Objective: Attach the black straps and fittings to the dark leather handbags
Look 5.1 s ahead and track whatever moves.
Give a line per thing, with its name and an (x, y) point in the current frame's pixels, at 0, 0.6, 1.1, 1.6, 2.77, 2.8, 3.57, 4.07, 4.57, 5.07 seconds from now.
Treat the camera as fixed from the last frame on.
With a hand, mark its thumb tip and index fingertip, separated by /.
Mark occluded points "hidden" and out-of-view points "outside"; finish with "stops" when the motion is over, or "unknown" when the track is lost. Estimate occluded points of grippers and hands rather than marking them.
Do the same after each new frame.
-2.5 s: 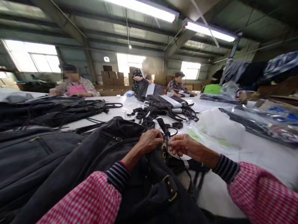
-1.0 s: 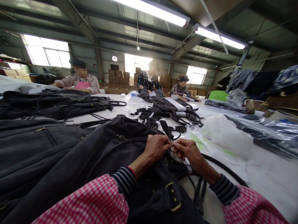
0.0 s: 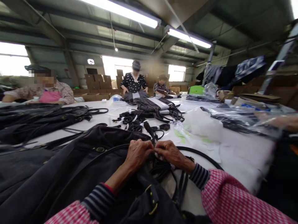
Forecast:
dark leather handbag with brass buckles: (107, 180) (113, 159) (109, 162) (104, 177) (116, 194) (118, 193) (125, 171) (141, 163) (135, 165) (136, 165)
left hand: (153, 149)/(153, 151) (153, 147)/(152, 150) (153, 148)/(152, 152) (142, 160)/(151, 145) (138, 133)/(137, 128) (140, 134)/(138, 130) (155, 126)/(152, 129) (152, 119)/(147, 121) (152, 110)/(148, 117) (153, 104)/(149, 111)
right hand: (155, 150)/(156, 155) (155, 148)/(155, 151) (154, 148)/(155, 152) (162, 151)/(162, 151) unknown

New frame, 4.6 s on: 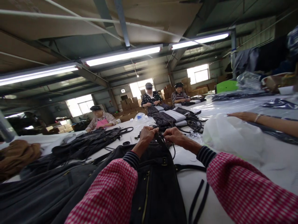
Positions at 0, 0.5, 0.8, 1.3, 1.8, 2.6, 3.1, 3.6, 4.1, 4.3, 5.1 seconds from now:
dark leather handbag with brass buckles: (144, 184) (145, 184) (151, 185) (159, 193) (157, 195) (158, 196) (154, 193) (157, 196) (150, 192) (143, 195) (138, 181)
left hand: (158, 128)/(155, 135) (159, 122)/(155, 130) (156, 126)/(154, 130) (160, 137)/(157, 139) (168, 145)/(165, 146) (164, 145)/(160, 144) (166, 146)/(162, 147) (165, 146)/(161, 147) (171, 156)/(170, 147) (170, 171)/(172, 159) (172, 149)/(168, 152)
right hand: (165, 139)/(162, 140) (161, 129)/(162, 131) (168, 137)/(165, 137) (178, 155)/(179, 157) (179, 153)/(178, 153) (175, 155)/(176, 157) (171, 150)/(171, 153) (177, 156)/(177, 159) (175, 152)/(175, 155) (175, 153)/(176, 156) (175, 155)/(175, 156)

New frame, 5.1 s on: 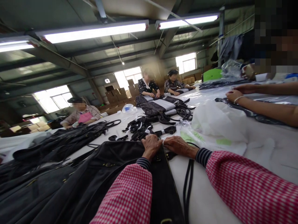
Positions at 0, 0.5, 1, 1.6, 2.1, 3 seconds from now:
dark leather handbag with brass buckles: (126, 177) (121, 179) (116, 186) outside outside outside
left hand: (162, 139)/(158, 143) (157, 140)/(155, 142) (159, 138)/(156, 142) outside outside outside
right hand: (165, 145)/(165, 146) (169, 154)/(171, 157) (179, 184)/(179, 186) outside outside outside

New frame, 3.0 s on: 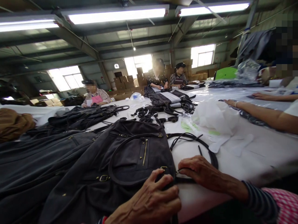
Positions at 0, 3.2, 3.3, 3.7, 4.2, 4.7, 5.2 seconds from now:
dark leather handbag with brass buckles: (119, 171) (68, 176) (70, 181) (79, 178) (87, 177) (66, 197) (64, 194)
right hand: (179, 170)/(184, 177) (137, 170)/(139, 170) (140, 156)/(139, 154) (137, 161)/(138, 156) (154, 170)/(150, 168) (172, 153)/(169, 157) (177, 142)/(176, 143)

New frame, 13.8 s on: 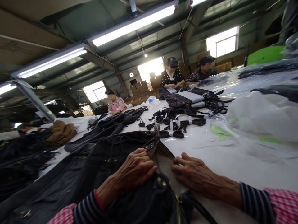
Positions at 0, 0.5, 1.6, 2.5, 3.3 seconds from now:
dark leather handbag with brass buckles: (121, 184) (122, 183) (117, 178) (121, 169) (113, 183)
left hand: (155, 168)/(146, 173) (152, 154)/(139, 163) (165, 214)/(166, 201) (158, 169)/(167, 164) (150, 175)/(145, 174)
right hand: (178, 175)/(177, 176) (163, 147)/(156, 143) (180, 202)/(183, 213) unknown

